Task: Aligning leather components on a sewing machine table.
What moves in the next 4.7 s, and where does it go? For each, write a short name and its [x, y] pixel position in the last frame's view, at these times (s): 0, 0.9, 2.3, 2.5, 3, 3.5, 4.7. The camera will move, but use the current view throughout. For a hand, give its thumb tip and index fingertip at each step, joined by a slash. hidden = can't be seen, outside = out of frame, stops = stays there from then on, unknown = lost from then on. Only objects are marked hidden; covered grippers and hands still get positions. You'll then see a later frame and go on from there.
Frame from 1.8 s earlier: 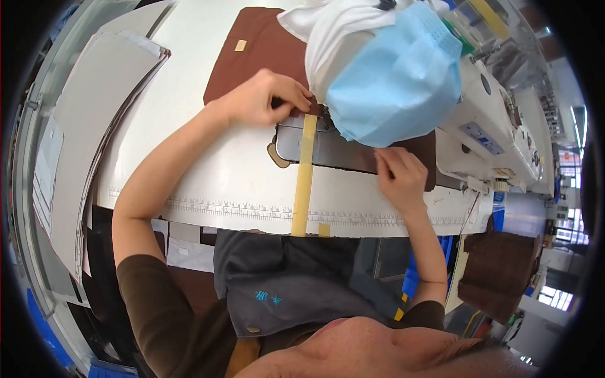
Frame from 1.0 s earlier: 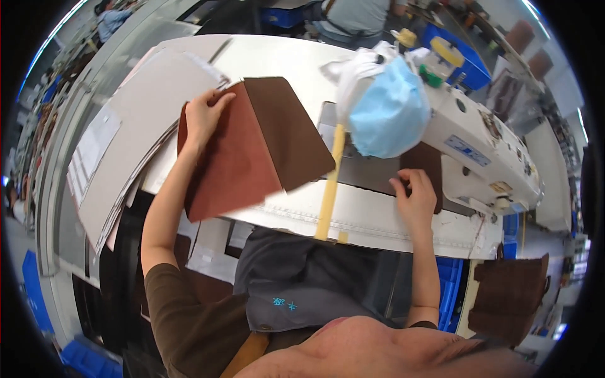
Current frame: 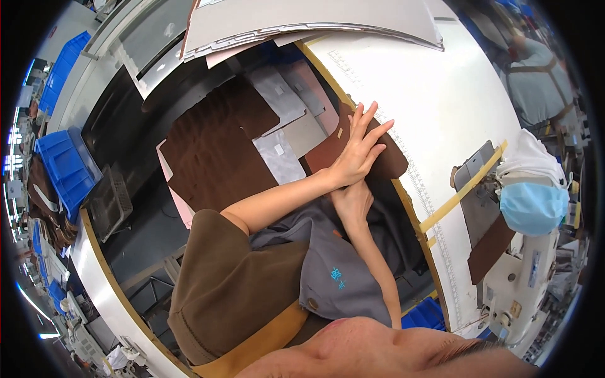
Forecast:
stitched two-tone leather piece: [364, 153] [258, 103] hidden hidden hidden hidden hidden
reddish-brown leather panel: hidden hidden [412, 135] [427, 142] [429, 179] [431, 179] [436, 170]
dark brown leather panel: hidden [500, 246] [447, 237] [448, 234] [448, 235] [447, 237] [457, 229]
left hand: [382, 148]/[392, 124] [237, 81]/[232, 66] [461, 140]/[463, 129] [466, 151]/[465, 147] [466, 164]/[472, 178] [462, 159]/[472, 179] [400, 224]/[410, 225]
right hand: [332, 179]/[351, 165] [483, 242]/[487, 235] [449, 215]/[468, 201] [454, 208]/[472, 194] [455, 208]/[471, 195] [454, 209]/[468, 198] [408, 237]/[411, 237]

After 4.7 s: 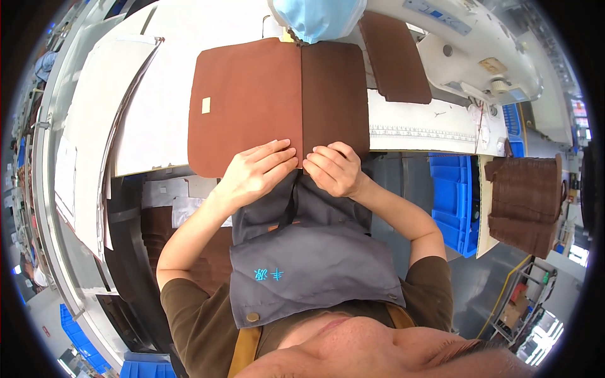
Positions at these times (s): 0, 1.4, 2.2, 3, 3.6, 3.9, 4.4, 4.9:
reddish-brown leather panel: [246, 106] [245, 84] [241, 51] [236, 26] [255, 33] [242, 38] [195, 142] [178, 185]
dark brown leather panel: [335, 99] [332, 81] [352, 69] hidden hidden outside [181, 105] [171, 218]
left hand: [285, 169]/[290, 159] [295, 85]/[300, 71] [281, 98]/[292, 89] [275, 59]/[286, 55] outside outside [169, 110]/[144, 105] [160, 223]/[157, 220]
right hand: [309, 163]/[309, 162] [312, 144]/[308, 136] [308, 94]/[309, 91] [316, 70]/[307, 59] [329, 98]/[316, 88] [325, 102]/[315, 93] [224, 135]/[219, 120] [248, 178]/[233, 165]

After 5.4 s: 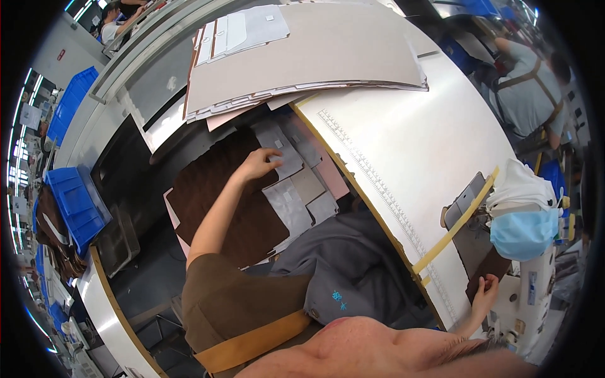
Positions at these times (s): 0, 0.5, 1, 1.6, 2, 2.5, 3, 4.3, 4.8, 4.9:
reddish-brown leather panel: hidden [248, 30] [394, 57] [384, 177] [418, 227] [417, 222] [414, 218] [427, 215] stops
dark brown leather panel: [489, 272] [475, 284] [444, 265] [439, 269] [442, 271] [444, 272] [443, 271] [456, 264] stops
left hand: [272, 161]/[267, 148] [222, 37]/[209, 41] [365, 85]/[388, 69] [426, 170]/[429, 158] [460, 209]/[463, 211] [454, 197]/[462, 211] [456, 196]/[465, 209] [398, 270]/[408, 273] stops
right hand: [485, 278]/[489, 276] [461, 288]/[466, 288] [432, 259]/[456, 239] [446, 241]/[460, 223] [450, 238]/[466, 224] [450, 241]/[464, 228] [452, 240]/[464, 228] [407, 283]/[410, 282] [404, 286]/[405, 285] [404, 287]/[404, 286]

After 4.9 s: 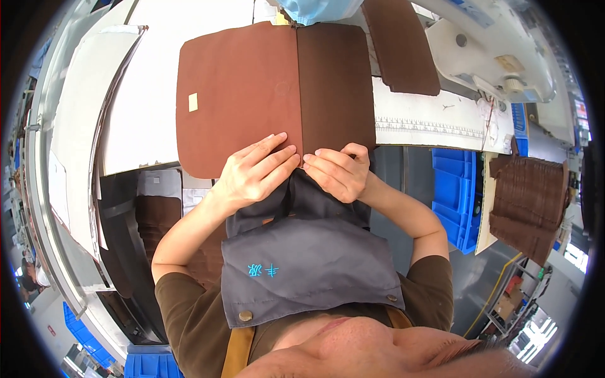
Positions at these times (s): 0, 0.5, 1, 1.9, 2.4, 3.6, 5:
reddish-brown leather panel: [239, 96] [239, 94] [236, 95] [233, 42] [232, 27] [243, 15] [205, 198]
dark brown leather panel: [337, 87] [336, 84] [336, 82] [333, 64] [355, 57] hidden [201, 231]
left hand: [286, 164]/[292, 156] [288, 159]/[293, 152] [294, 74]/[298, 59] [288, 74]/[294, 59] [268, 80]/[285, 71] outside [196, 222]/[191, 226]
right hand: [312, 166]/[310, 166] [312, 161]/[309, 158] [311, 164]/[308, 157] [306, 103]/[308, 100] [306, 71]/[305, 68] [335, 87]/[321, 76] [271, 132]/[256, 119]

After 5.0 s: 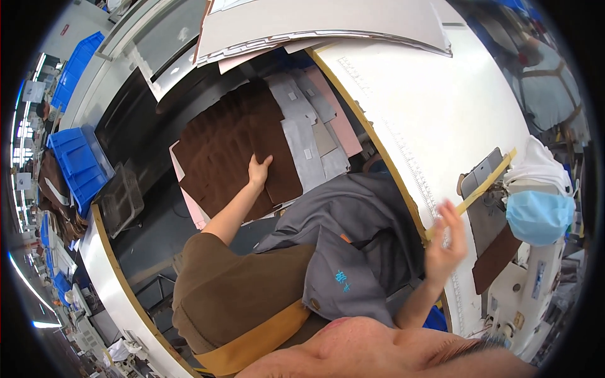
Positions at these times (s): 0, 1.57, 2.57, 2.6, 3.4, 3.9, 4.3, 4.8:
reddish-brown leather panel: hidden outside [436, 159] [436, 159] [443, 190] [443, 187] [442, 187] [446, 179]
left hand: [276, 152]/[266, 146] outside [466, 183]/[466, 170] [467, 177]/[471, 165] [477, 174]/[483, 190] [475, 171]/[482, 188] [476, 171]/[482, 188] [408, 239]/[430, 239]
right hand: [439, 222]/[444, 208] [457, 230]/[471, 219] [461, 216]/[479, 204] [462, 215]/[481, 203] [465, 215]/[480, 206] [465, 215]/[480, 205] [468, 212]/[482, 204] [415, 249]/[428, 243]

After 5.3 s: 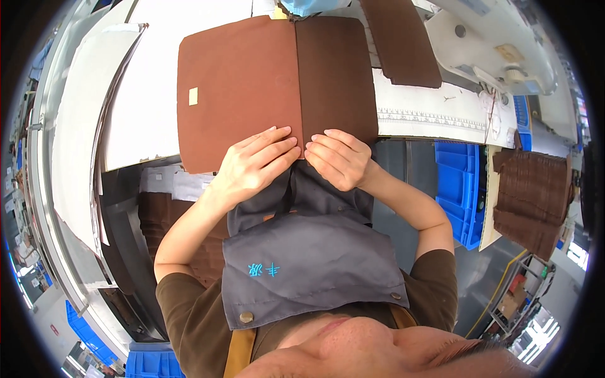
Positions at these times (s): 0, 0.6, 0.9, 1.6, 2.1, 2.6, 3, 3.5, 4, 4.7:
reddish-brown leather panel: [238, 90] [234, 90] [234, 80] [232, 40] [229, 23] [223, 4] outside [244, 5] [171, 72] [192, 154]
dark brown leather panel: [336, 80] [334, 80] [333, 71] [332, 54] [353, 48] hidden hidden hidden [242, 32] [175, 192]
left hand: [285, 159]/[292, 148] [292, 80]/[297, 63] [290, 64]/[296, 50] [284, 75]/[294, 60] [272, 77]/[283, 68] [269, 47]/[281, 39] [271, 34]/[284, 28] outside [176, 13]/[166, 22] [158, 194]/[154, 191]
right hand: [313, 155]/[312, 151] [313, 159]/[308, 152] [309, 149]/[307, 140] [307, 101]/[304, 94] [305, 70]/[303, 65] [308, 54]/[301, 43] [337, 111]/[340, 109] [519, 221]/[449, 215] [271, 100]/[274, 96] [216, 220]/[191, 200]

